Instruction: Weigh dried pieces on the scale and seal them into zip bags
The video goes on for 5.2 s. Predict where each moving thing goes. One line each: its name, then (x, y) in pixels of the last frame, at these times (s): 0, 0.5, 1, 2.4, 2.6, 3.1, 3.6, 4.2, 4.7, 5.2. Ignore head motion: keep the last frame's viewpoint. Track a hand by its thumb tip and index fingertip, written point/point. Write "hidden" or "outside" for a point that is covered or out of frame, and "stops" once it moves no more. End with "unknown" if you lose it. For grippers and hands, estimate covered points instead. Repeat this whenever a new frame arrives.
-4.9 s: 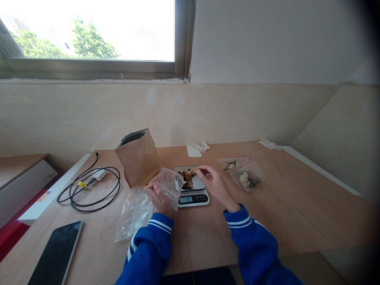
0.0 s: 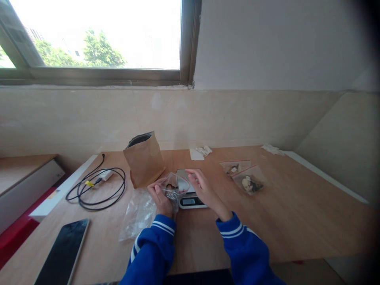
clear zip bag with red seal: (172, 190) (171, 192) (196, 205) (202, 212) (204, 213) (208, 212) stops
bunch of brown dried pieces: (171, 190) (171, 191) (193, 207) (200, 215) (201, 214) (205, 215) (205, 211) (204, 212) stops
right hand: (190, 178)/(185, 172) (176, 200)/(178, 184) (214, 195)/(201, 194) (223, 202)/(218, 202) (224, 202)/(220, 201) (231, 202)/(224, 199) (234, 203)/(228, 199) (232, 203)/(227, 201) (232, 202)/(227, 200) (227, 203)/(225, 201)

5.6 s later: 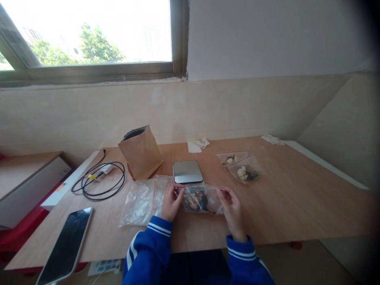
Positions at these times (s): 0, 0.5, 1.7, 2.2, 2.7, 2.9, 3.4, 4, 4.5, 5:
left hand: (184, 191)/(184, 189) (182, 192)/(182, 193) (185, 192)/(184, 191) (184, 192)/(183, 193) (188, 193)/(186, 192) (188, 193)/(186, 192) (187, 193)/(185, 193) (190, 196)/(189, 195) stops
right hand: (219, 191)/(219, 189) (219, 191)/(218, 189) (215, 192)/(212, 189) (216, 192)/(213, 192) (210, 192)/(207, 190) (210, 192)/(207, 191) (209, 193)/(207, 192) (203, 197)/(202, 194) stops

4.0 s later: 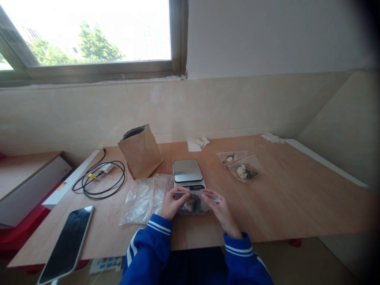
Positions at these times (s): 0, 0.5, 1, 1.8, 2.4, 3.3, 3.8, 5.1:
right hand: (203, 195)/(202, 192) (204, 195)/(202, 195) (205, 196)/(204, 192) (205, 195)/(204, 195) (202, 198)/(199, 194) (201, 197)/(201, 198) (200, 199)/(199, 197) (195, 196)/(194, 195)

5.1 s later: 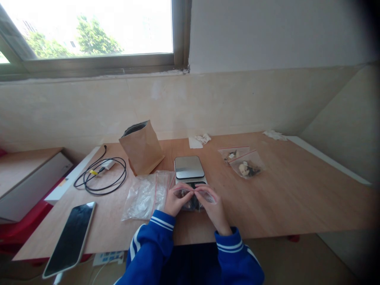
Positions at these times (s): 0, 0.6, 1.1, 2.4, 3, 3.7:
clear zip bag with red seal: (194, 200) (191, 201) (194, 200) (214, 200) (258, 180) (260, 180)
bunch of brown dried pieces: (193, 203) (190, 204) (192, 203) (212, 203) (257, 183) hidden
left hand: (194, 192)/(193, 192) (192, 192)/(192, 192) (184, 186)/(190, 192) (178, 183)/(191, 192) (154, 188)/(156, 183) (145, 166)/(133, 158)
right hand: (197, 193)/(196, 192) (196, 191)/(199, 190) (205, 190)/(202, 186) (233, 187)/(224, 184) (255, 172)/(259, 165) (236, 171)/(241, 164)

